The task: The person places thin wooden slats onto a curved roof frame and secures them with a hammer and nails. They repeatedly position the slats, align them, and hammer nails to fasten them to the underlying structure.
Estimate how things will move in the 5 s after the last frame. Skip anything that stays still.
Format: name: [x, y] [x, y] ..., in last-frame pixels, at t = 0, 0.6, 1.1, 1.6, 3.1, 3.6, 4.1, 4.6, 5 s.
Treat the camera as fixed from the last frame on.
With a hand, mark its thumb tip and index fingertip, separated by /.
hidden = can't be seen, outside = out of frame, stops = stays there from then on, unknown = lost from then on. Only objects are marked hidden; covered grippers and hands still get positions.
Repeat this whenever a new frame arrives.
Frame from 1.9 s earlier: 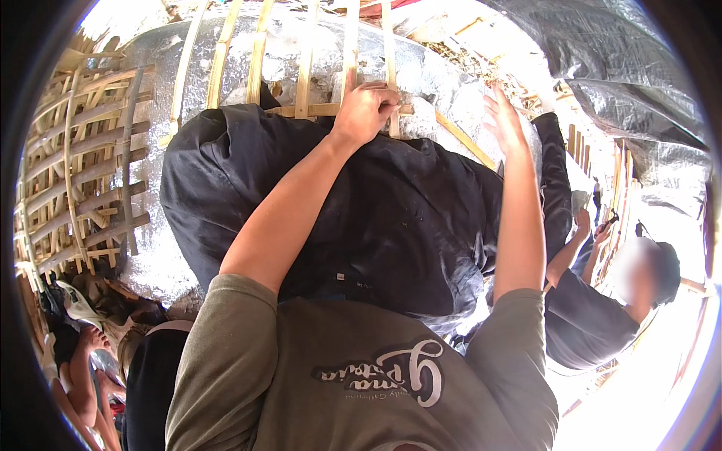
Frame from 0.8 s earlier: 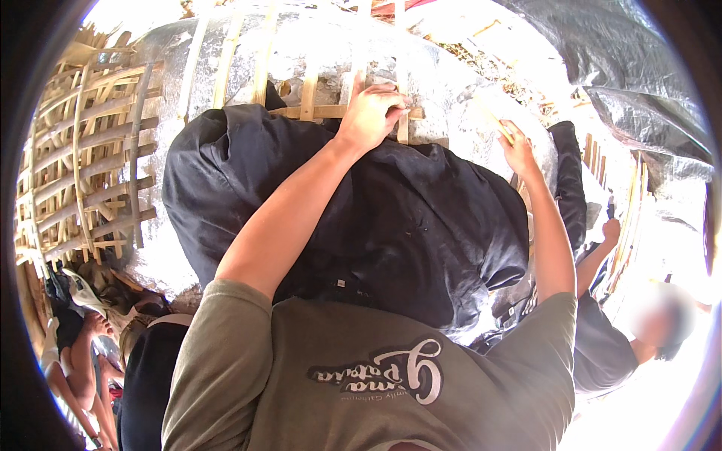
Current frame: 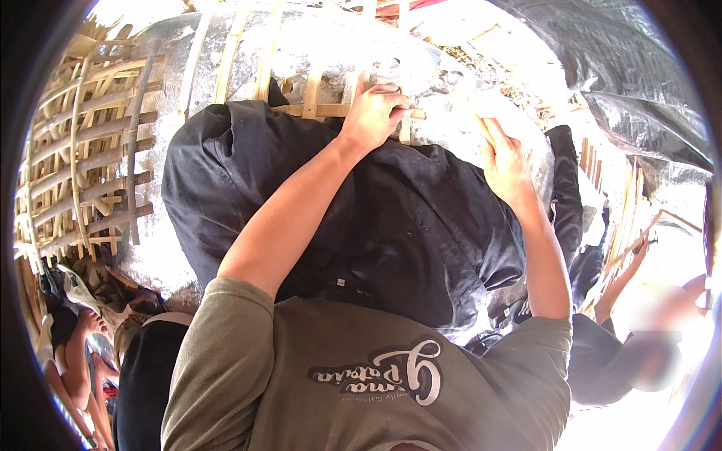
wooden-handled claw hammer: [487, 135] [468, 134] [466, 135] [468, 136] [462, 115] [445, 104] stops
left hand: [403, 111]/[404, 108] [400, 113]/[401, 110] [401, 112]/[402, 109] [402, 111]/[402, 110] [408, 117]/[403, 110] [408, 121]/[403, 111] [408, 119]/[407, 81] [413, 124]/[408, 82] [410, 125]/[407, 83]
right hand: [482, 137]/[481, 122] [468, 143]/[467, 133] [469, 142]/[460, 123] [468, 143]/[466, 129] [415, 128]/[444, 72] [400, 137]/[430, 73] [399, 136]/[450, 90] [402, 138]/[432, 87] [399, 137]/[437, 91]

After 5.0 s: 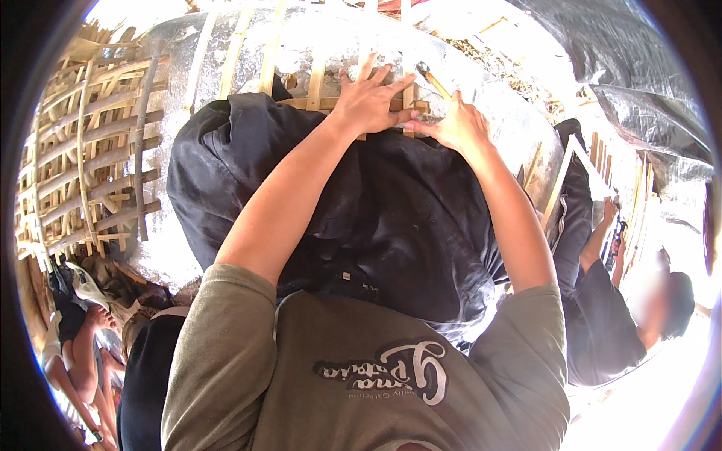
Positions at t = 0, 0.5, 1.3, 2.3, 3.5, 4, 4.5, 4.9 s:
wooden-handled claw hammer: [450, 100] [451, 102] [452, 102] [461, 104] [457, 91] [468, 99] [456, 133] [465, 130]
right hand: [405, 130]/[444, 84] [409, 127]/[436, 80] [407, 129]/[448, 85] [430, 119]/[461, 93] [425, 101]/[457, 86] [446, 93]/[456, 87] [448, 134]/[459, 121] [459, 134]/[466, 125]

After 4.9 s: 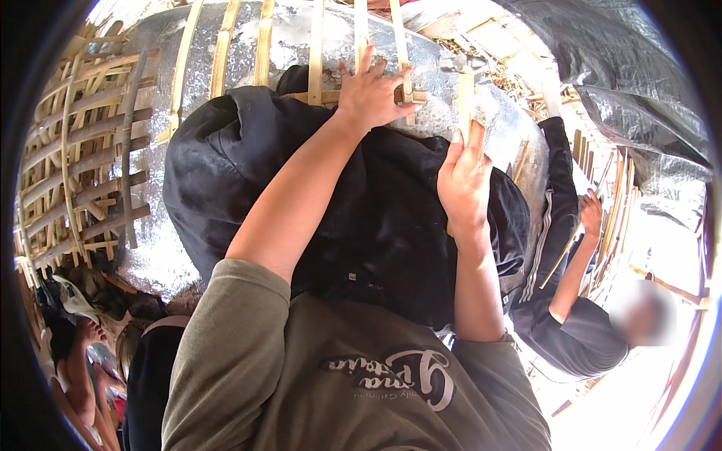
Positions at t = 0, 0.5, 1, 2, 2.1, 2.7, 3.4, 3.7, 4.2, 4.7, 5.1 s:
wooden-handled claw hammer: [466, 133] [439, 134] [443, 136] [433, 143] [434, 143] [463, 131] [454, 137] [470, 132] [461, 136] [451, 136] [467, 126]
right hand: [459, 137]/[467, 129] [438, 143]/[446, 130] [438, 141]/[447, 131] [433, 150]/[444, 136] [433, 150]/[445, 136] [444, 143]/[455, 128] [447, 143]/[456, 125] [447, 139]/[459, 126] [453, 144]/[461, 125] [449, 139]/[454, 122] [458, 131]/[469, 110]

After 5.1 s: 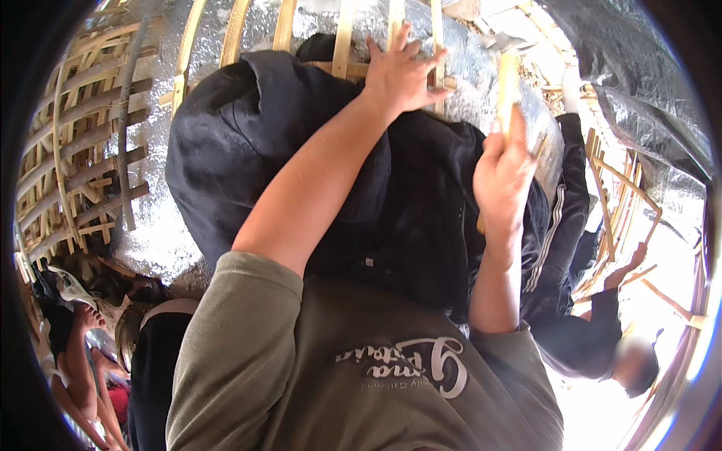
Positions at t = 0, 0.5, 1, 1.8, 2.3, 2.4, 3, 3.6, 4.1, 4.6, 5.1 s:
wooden-handled claw hammer: [505, 120] [480, 127] [488, 123] [498, 120] [472, 125] [488, 124] [467, 128] [480, 127] [488, 128] [486, 121] [481, 122]
right hand: [496, 124]/[509, 104] [485, 135]/[495, 115] [485, 127]/[492, 109] [481, 128]/[489, 111] [471, 132]/[478, 115] [484, 128]/[493, 110] [468, 139]/[478, 119] [473, 134]/[483, 116] [482, 132]/[494, 110] [482, 124]/[491, 99] [484, 110]/[475, 99]

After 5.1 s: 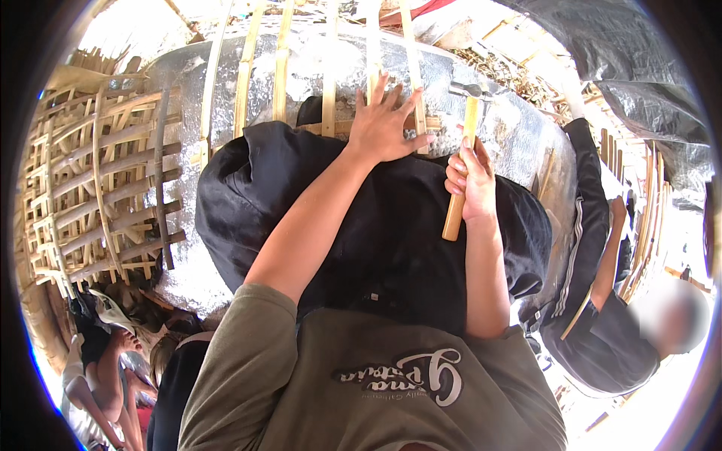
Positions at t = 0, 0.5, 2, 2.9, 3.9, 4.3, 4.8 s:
wooden-handled claw hammer: [466, 152] [468, 152] [471, 155] [481, 156] [494, 171] stops
bamboo slat panel: [331, 51] [331, 51] [316, 17] outside [367, 28] [346, 31] [358, 34]
left hand: [432, 138]/[421, 87] [398, 96]/[374, 64] [364, 33]/[362, 42] [398, 18]/outside [392, 108]/[392, 101] [402, 116]/[394, 113] [403, 119]/[396, 115]
right hand: [465, 141]/[458, 131] [471, 138]/[462, 128] [483, 132]/[470, 126] [498, 139]/[485, 128] [513, 152]/[499, 143] stops

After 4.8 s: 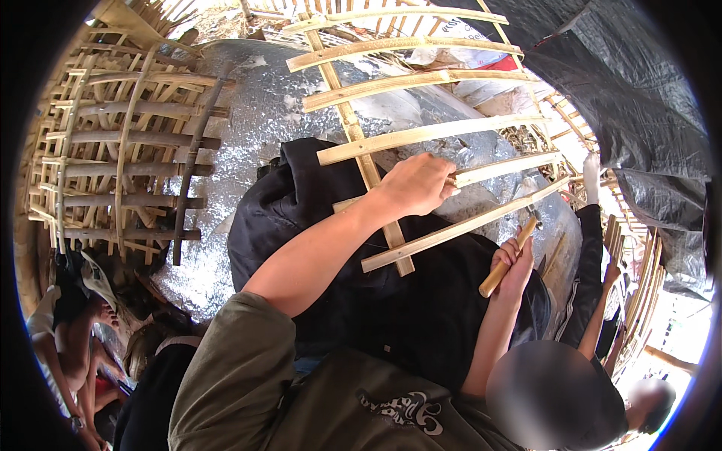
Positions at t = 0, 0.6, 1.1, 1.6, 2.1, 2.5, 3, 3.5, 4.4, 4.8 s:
bamboo slat panel: [440, 100] [438, 102] [443, 119] [444, 130] [440, 138] stops
left hand: [452, 190]/[445, 184] [452, 192]/[445, 182] [455, 198]/[447, 195] [459, 205]/[446, 199] [456, 209]/[440, 207] [456, 209]/[442, 197] stops

